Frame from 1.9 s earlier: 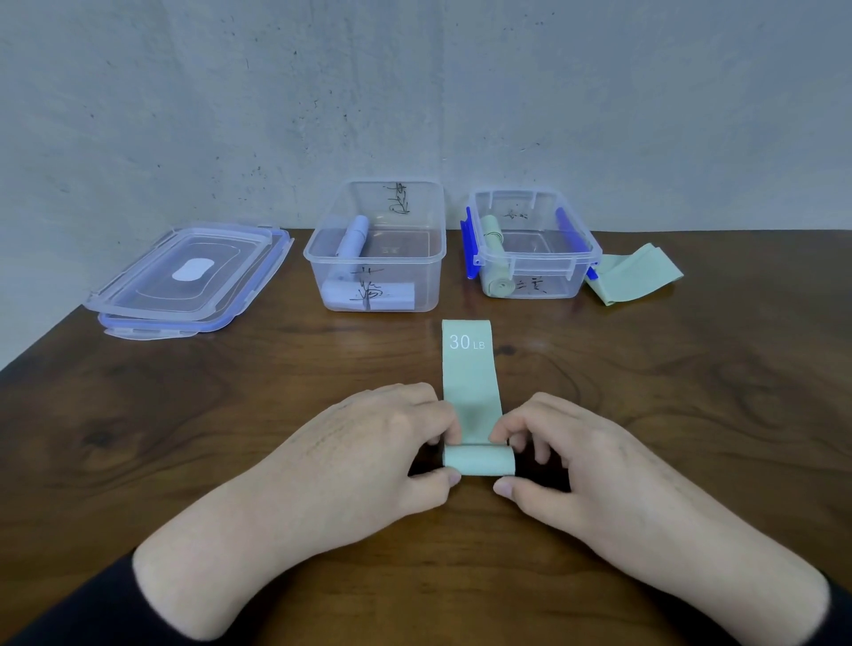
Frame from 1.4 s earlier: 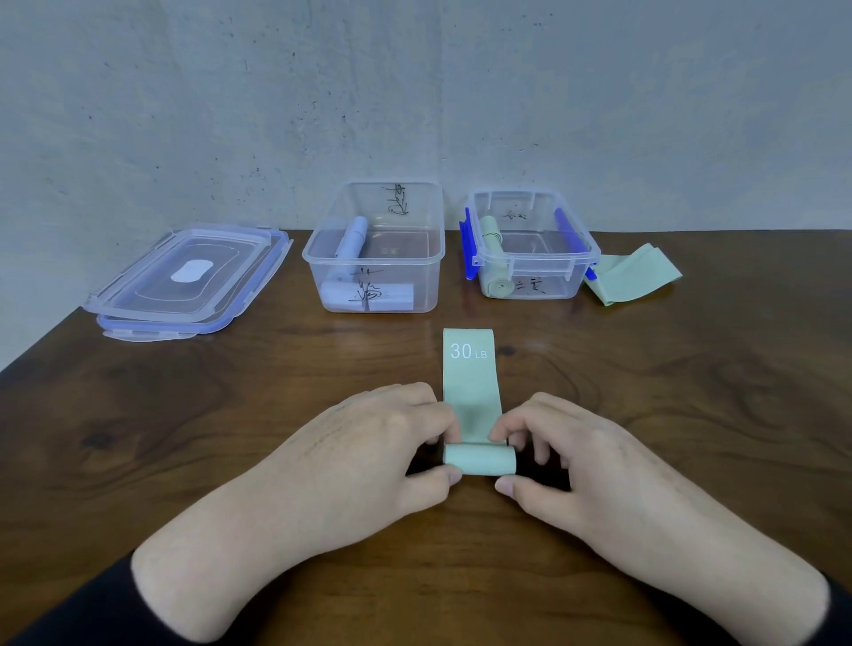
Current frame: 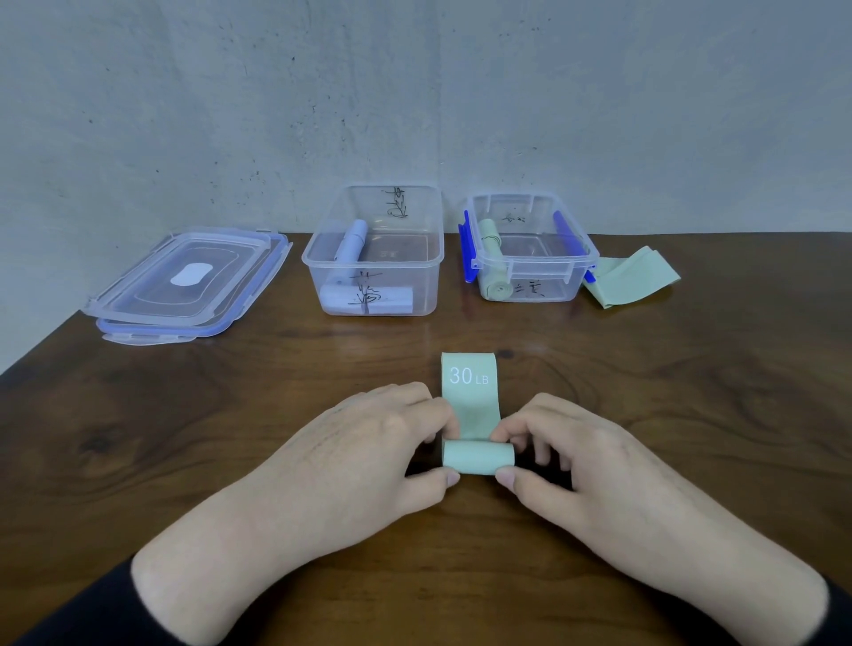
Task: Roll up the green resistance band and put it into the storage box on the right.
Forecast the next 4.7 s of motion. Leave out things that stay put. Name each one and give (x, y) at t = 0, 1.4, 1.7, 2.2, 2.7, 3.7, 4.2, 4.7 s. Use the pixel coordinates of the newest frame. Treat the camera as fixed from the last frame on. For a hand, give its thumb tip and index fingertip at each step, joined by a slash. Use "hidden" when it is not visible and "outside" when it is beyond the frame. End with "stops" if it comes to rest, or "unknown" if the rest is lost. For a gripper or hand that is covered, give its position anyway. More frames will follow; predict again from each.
green resistance band: (474, 429) (473, 437) (472, 438) (473, 435) (472, 431) (468, 415) (475, 389) (510, 375)
left hand: (474, 469)/(471, 436) (474, 471)/(472, 437) (477, 466)/(470, 432) (479, 452)/(478, 416) (474, 442)/(477, 401) (463, 412)/(469, 386) (469, 408)/(471, 371) (484, 383)/(513, 336)
right hand: (492, 479)/(486, 453) (494, 469)/(484, 451) (487, 480)/(484, 452) (483, 474)/(479, 437) (477, 468)/(470, 424) (482, 407)/(471, 406) (468, 404)/(453, 369) (496, 381)/(491, 354)

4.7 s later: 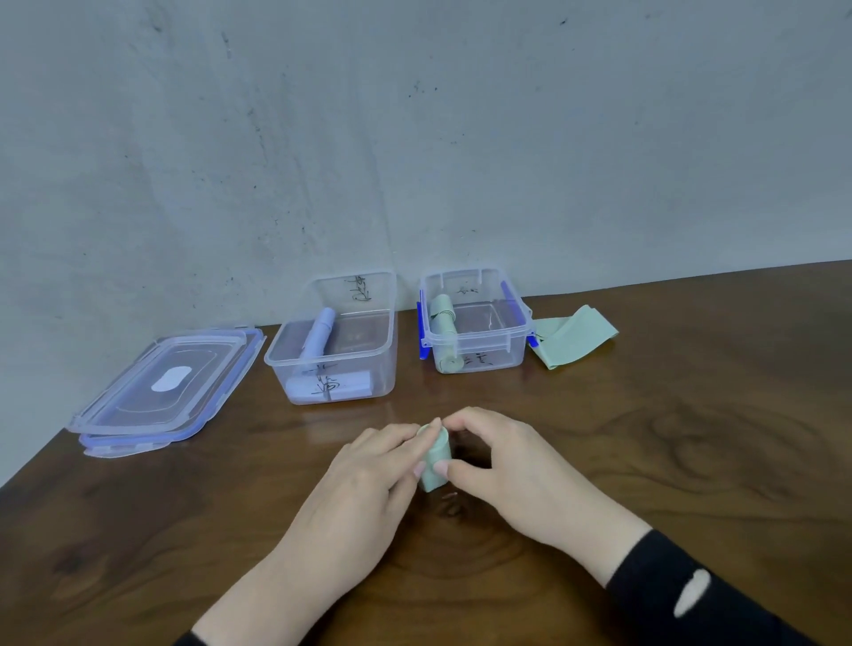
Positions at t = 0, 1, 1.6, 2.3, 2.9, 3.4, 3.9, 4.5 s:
green resistance band: (435, 458) (476, 308) (477, 353) stops
green resistance band: (575, 336) (575, 336) (575, 336) (575, 336) (583, 331) (566, 423) (473, 375) (455, 521)
left hand: (424, 464)/(446, 416) (438, 357)/(448, 365) (439, 341)/(438, 330) (467, 346)/(451, 382) (475, 403)/(478, 422) (513, 446)/(512, 379) (440, 328)/(448, 343) (390, 374)/(383, 350)
right hand: (433, 462)/(430, 434) (479, 315)/(479, 300) (480, 347)/(469, 348) (529, 283)/(548, 313) (633, 344)/(617, 344) (577, 422)/(561, 429) (467, 421)/(458, 413) (452, 452)/(471, 462)

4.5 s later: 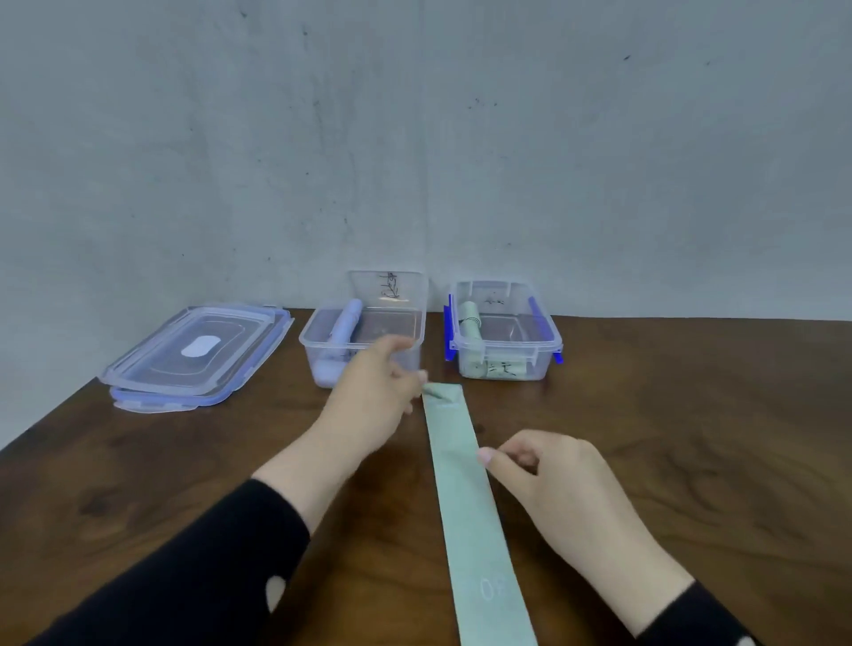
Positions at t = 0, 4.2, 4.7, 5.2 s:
green resistance band: (471, 519) (447, 481) stops
right hand: (478, 452)/(494, 465) (469, 590)/(476, 577) (469, 583)/(471, 577) (465, 577)/(468, 564)

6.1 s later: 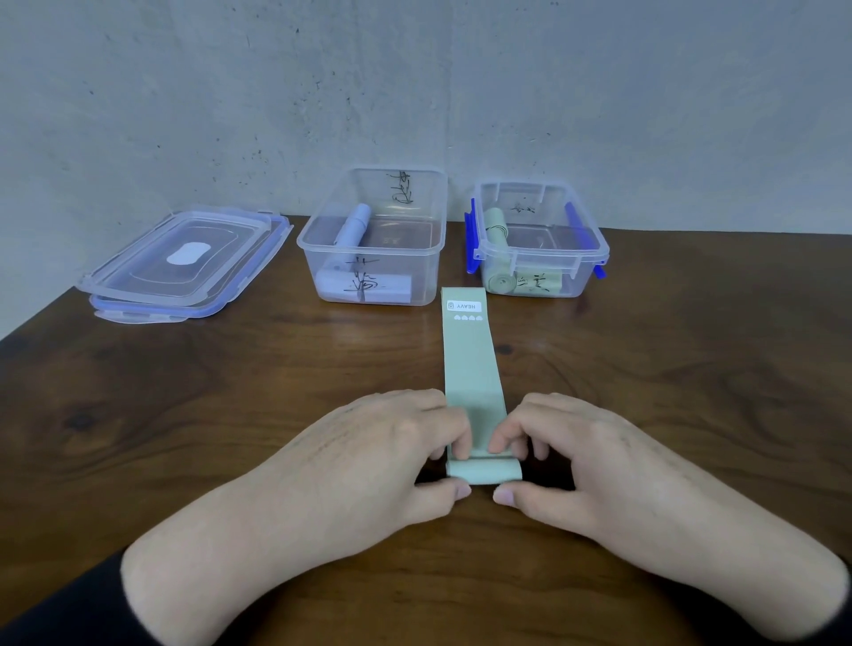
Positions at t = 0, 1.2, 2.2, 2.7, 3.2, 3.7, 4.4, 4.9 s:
left hand: (487, 482)/(474, 458) (485, 462)/(479, 436) (478, 453)/(475, 428) (480, 451)/(479, 425) (478, 450)/(480, 418) (476, 448)/(479, 419) (476, 455)/(471, 414) (475, 451)/(475, 406)
right hand: (488, 499)/(493, 470) (492, 483)/(497, 461) (493, 478)/(494, 449) (492, 476)/(493, 448) (493, 472)/(490, 443) (492, 473)/(488, 439) (492, 457)/(487, 438) (493, 456)/(487, 435)

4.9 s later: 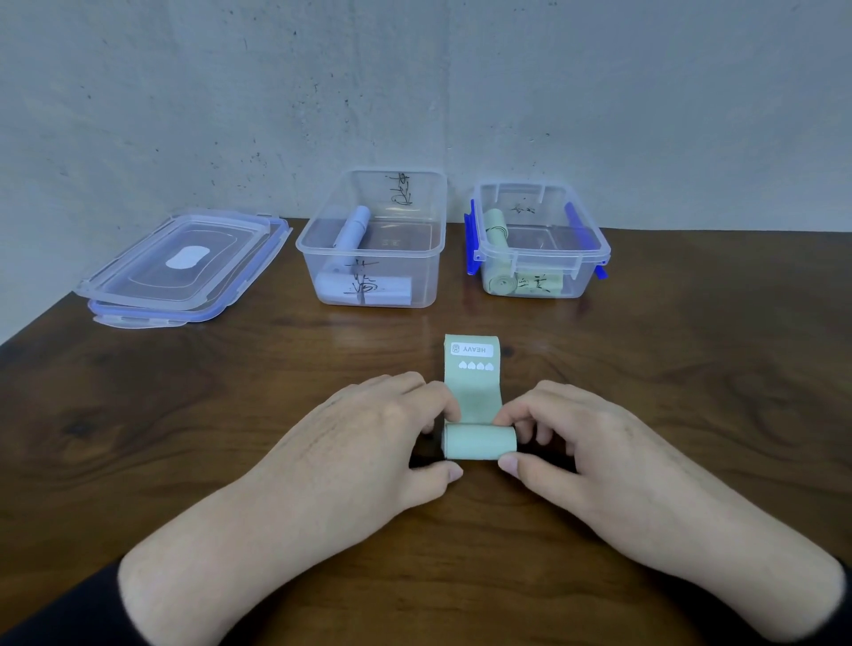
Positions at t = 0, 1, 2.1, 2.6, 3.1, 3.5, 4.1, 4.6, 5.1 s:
green resistance band: (475, 414) (480, 417) (479, 414) (478, 422) (478, 418) (479, 409) (475, 391) (477, 368) (490, 342)
left hand: (477, 455)/(477, 409) (480, 445)/(483, 398) (478, 456)/(473, 401) (474, 442)/(477, 399) (469, 426)/(469, 397) (465, 406)/(468, 396) (480, 414)/(476, 367) (483, 391)/(476, 351) (482, 357)/(496, 301)
right hand: (495, 460)/(489, 439) (497, 454)/(492, 432) (488, 453)/(492, 422) (490, 454)/(494, 427) (491, 441)/(488, 416) (494, 411)/(491, 406) (493, 388)/(487, 387) (489, 369)/(473, 350) (492, 355)/(488, 321)

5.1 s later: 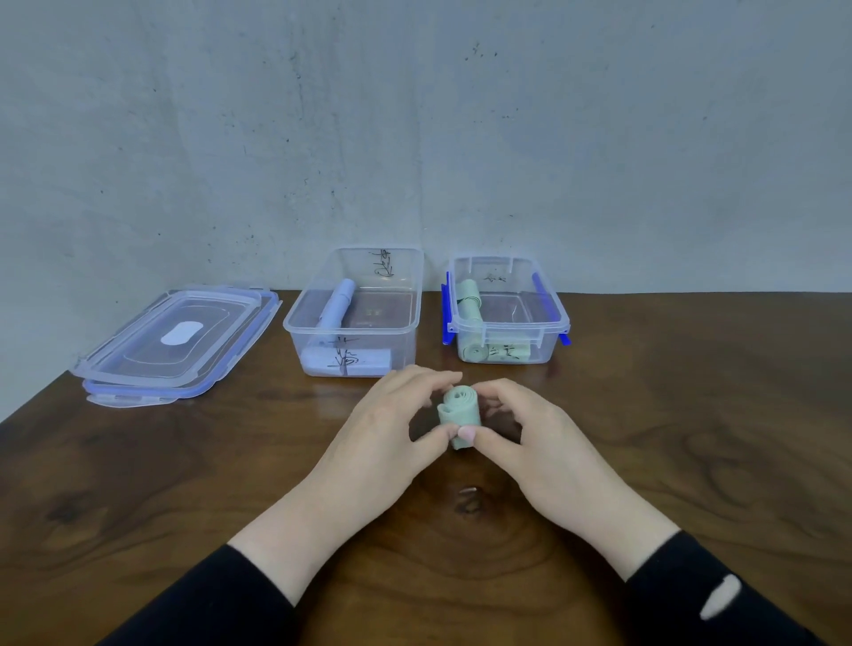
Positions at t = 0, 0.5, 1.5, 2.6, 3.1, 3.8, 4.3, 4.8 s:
green resistance band: (459, 414) (471, 429) (482, 395) (497, 256) (482, 283) (479, 283) (461, 271) (461, 271)
left hand: (453, 429)/(463, 376) (458, 435)/(482, 392) (466, 376)/(480, 385) (459, 338)/(444, 293) (474, 331)/(450, 282) (480, 334)/(449, 283) (484, 323)/(479, 272) (400, 333)/(387, 380)
right hand: (461, 428)/(458, 394) (467, 436)/(463, 405) (498, 424)/(473, 388) (514, 271)/(511, 257) (506, 284)/(501, 283) (507, 287)/(497, 284) (495, 221)/(509, 243) (406, 368)/(410, 406)

